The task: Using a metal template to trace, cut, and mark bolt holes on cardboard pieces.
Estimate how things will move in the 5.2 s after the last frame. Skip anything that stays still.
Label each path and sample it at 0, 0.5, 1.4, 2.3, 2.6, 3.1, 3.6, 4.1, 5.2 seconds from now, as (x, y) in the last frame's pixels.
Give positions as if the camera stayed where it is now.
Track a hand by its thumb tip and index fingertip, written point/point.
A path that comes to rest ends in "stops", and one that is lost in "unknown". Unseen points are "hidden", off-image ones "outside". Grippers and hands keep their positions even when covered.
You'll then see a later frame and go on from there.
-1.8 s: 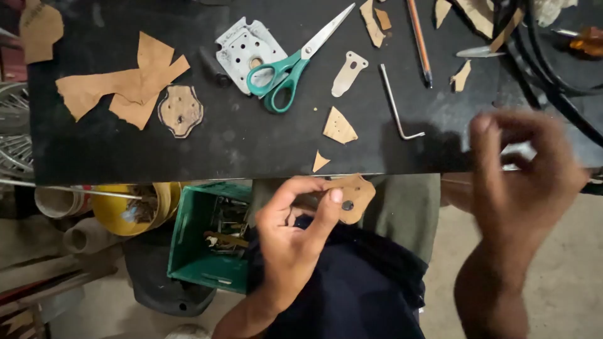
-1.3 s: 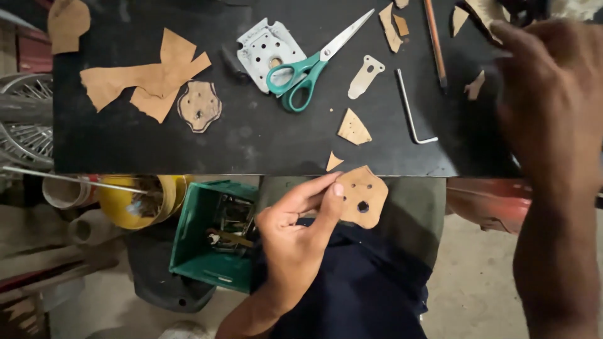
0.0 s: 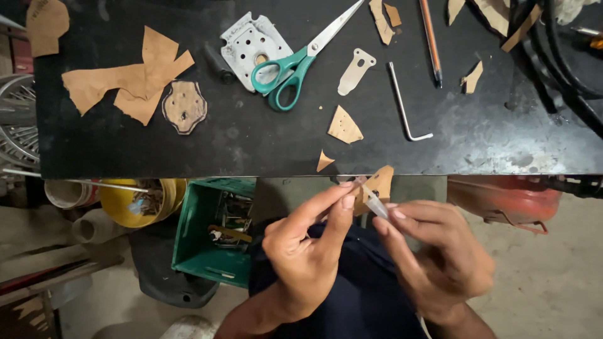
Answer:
brown cardboard cutout with marked holes: (376, 187) (373, 184) (365, 190) hidden hidden (266, 179) (262, 183) (254, 194) (240, 196)
clear plastic pen cap: (375, 202) (366, 193) (371, 204) (389, 201) (383, 213) (501, 86) stops
silver L-shaped hex key: (400, 106) (400, 106) (400, 106) (400, 106) (400, 106) (400, 106) (394, 117) (351, 212) hidden
left hand: (347, 201)/(344, 185) (340, 200)/(338, 184) (341, 192)/(343, 181) (364, 270)/(381, 199) (361, 228)/(368, 225) (257, 153)/(279, 153) (222, 130)/(292, 163) (223, 153)/(277, 176) (213, 173)/(263, 174)
right hand: (379, 216)/(397, 218) (374, 205)/(388, 206) (368, 209)/(378, 202) (408, 182)/(401, 187) (411, 194)/(391, 197) (523, 111)/(564, 83) (406, 132)/(422, 142) (375, 227)/(379, 214) (400, 156)/(410, 143)

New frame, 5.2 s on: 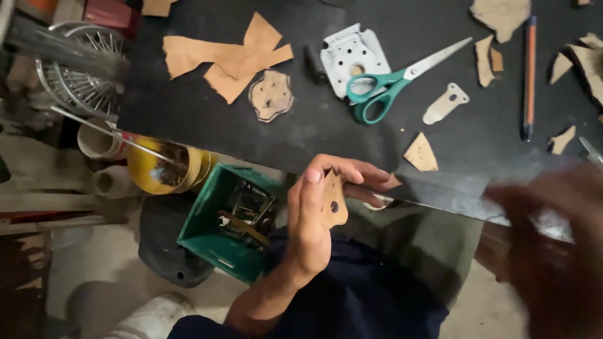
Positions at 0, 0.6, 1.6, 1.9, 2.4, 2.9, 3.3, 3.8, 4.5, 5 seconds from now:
brown cardboard cutout with marked holes: (334, 200) (290, 201) (297, 191) (368, 197) (425, 208) (422, 196) (444, 210) (443, 213) stops
silver L-shaped hex key: hidden (394, 36) hidden hidden (478, 218) (439, 239) (410, 255) stops
left hand: (316, 171)/(358, 184) (274, 181)/(320, 191) (276, 161)/(333, 153) (347, 185)/(392, 150) (437, 222)/(430, 173) (401, 198)/(402, 177) (416, 212)/(425, 205) stops
right hand: (490, 201)/(509, 191) (427, 13)/(405, 7) unknown

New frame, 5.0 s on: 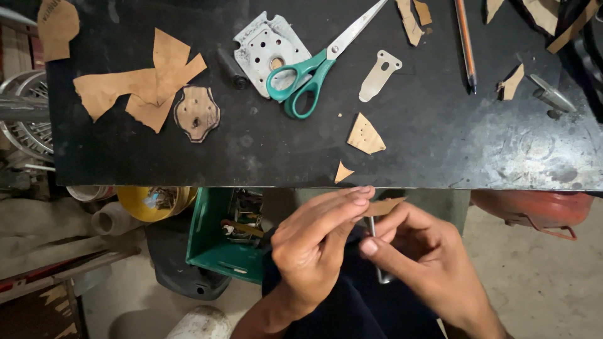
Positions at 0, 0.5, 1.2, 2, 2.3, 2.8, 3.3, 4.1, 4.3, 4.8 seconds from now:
silver L-shaped hex key: (375, 251) (372, 259) (371, 225) (374, 218) (375, 222) (376, 217) (373, 220) (377, 219) (377, 232) (374, 219)
right hand: (365, 245)/(374, 246) (368, 249)/(364, 246) (370, 239)/(371, 234) (371, 227)/(380, 230) (374, 226)/(367, 228) (369, 225)/(378, 225) (370, 227)/(369, 222) (369, 229)/(384, 228) (373, 230)/(372, 226) (372, 229)/(376, 229)

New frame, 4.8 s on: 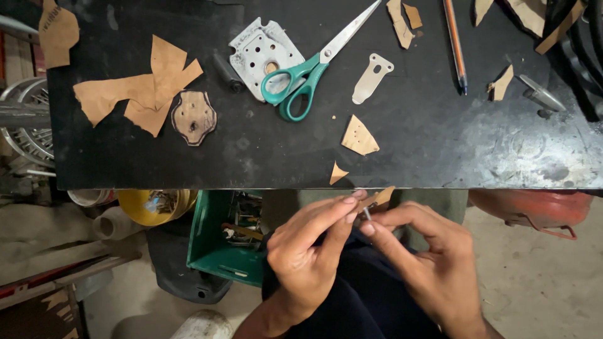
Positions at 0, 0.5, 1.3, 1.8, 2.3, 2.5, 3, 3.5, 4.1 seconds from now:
brown cardboard cutout with marked holes: (379, 199) (385, 212) (345, 190) (371, 212) (384, 224) (380, 221) (374, 203) (401, 201) (408, 238)
silver L-shaped hex key: (368, 218) (360, 215) (346, 210) (358, 181) (355, 183) (355, 176) (350, 176) (364, 198) (448, 281)
left hand: (351, 210)/(356, 203) (358, 219)/(370, 216) (313, 196)/(320, 190) (343, 214)/(355, 214) (355, 223)/(367, 220) (370, 220)/(365, 216) (361, 208)/(357, 207) (291, 243)/(284, 211) (396, 255)/(395, 221)
right hand: (366, 228)/(371, 228) (379, 223)/(379, 230) (361, 266)/(362, 255) (356, 237)/(356, 233) (377, 227)/(375, 233) (370, 229)/(380, 225) (375, 225)/(383, 222) (422, 204)/(422, 206) (420, 198)/(415, 206)

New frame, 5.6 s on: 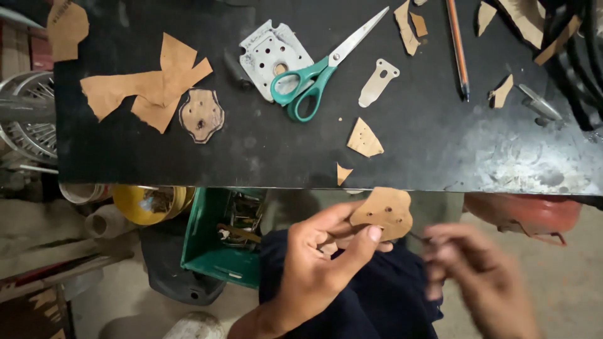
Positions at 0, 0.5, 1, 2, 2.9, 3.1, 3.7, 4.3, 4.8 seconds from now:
brown cardboard cutout with marked holes: (383, 213) (372, 194) (374, 196) (386, 209) (366, 197) (368, 196) (374, 197) (305, 209) (337, 214)
silver L-shaped hex key: (421, 239) (435, 248) (430, 225) (410, 227) (406, 220) (399, 218) (393, 213) (382, 246) (348, 248)
left hand: (378, 232)/(384, 205) (359, 209)/(366, 180) (358, 209)/(369, 186) (381, 223)/(391, 203) (359, 211)/(358, 191) (361, 213)/(355, 193) (366, 213)/(366, 192) (271, 181)/(328, 207) (312, 198)/(352, 194)
right hand: (441, 248)/(428, 234) (443, 253)/(430, 243) (437, 234)/(430, 232) (423, 225)/(420, 229) (404, 230)/(413, 224) (400, 229)/(408, 225) (389, 232)/(398, 223) (383, 259)/(392, 249) (348, 261)/(358, 251)

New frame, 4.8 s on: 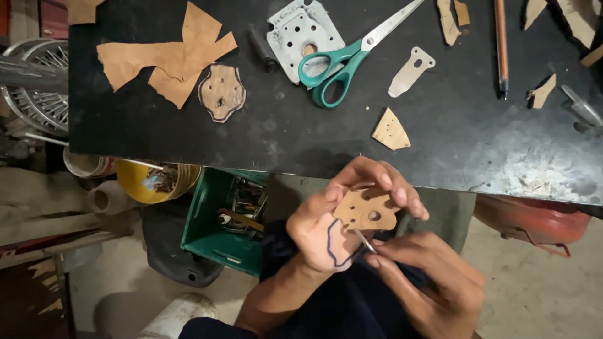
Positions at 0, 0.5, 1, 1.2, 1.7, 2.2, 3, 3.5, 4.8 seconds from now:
brown cardboard cutout with marked holes: (366, 209) (369, 218) (374, 222) (375, 219) (383, 218) (387, 224) (369, 222) (373, 220) hidden
silver L-shaped hex key: (368, 245) (372, 241) (365, 247) (374, 241) (374, 244) (376, 248) (405, 261) (394, 255) hidden
left hand: (339, 190)/(384, 190) (347, 207)/(393, 213) (355, 218)/(401, 222) (356, 221)/(404, 230) (366, 212)/(414, 226) (369, 204)/(406, 201) (360, 176)/(396, 218) (361, 181)/(405, 222) (393, 87)/(383, 42)
right hand: (367, 258)/(379, 249) (378, 251)/(386, 252) (363, 260)/(371, 255) (371, 255)/(379, 243) (372, 255)/(379, 247) (379, 256)/(389, 252) (444, 305)/(455, 285) (433, 301)/(443, 287) unknown

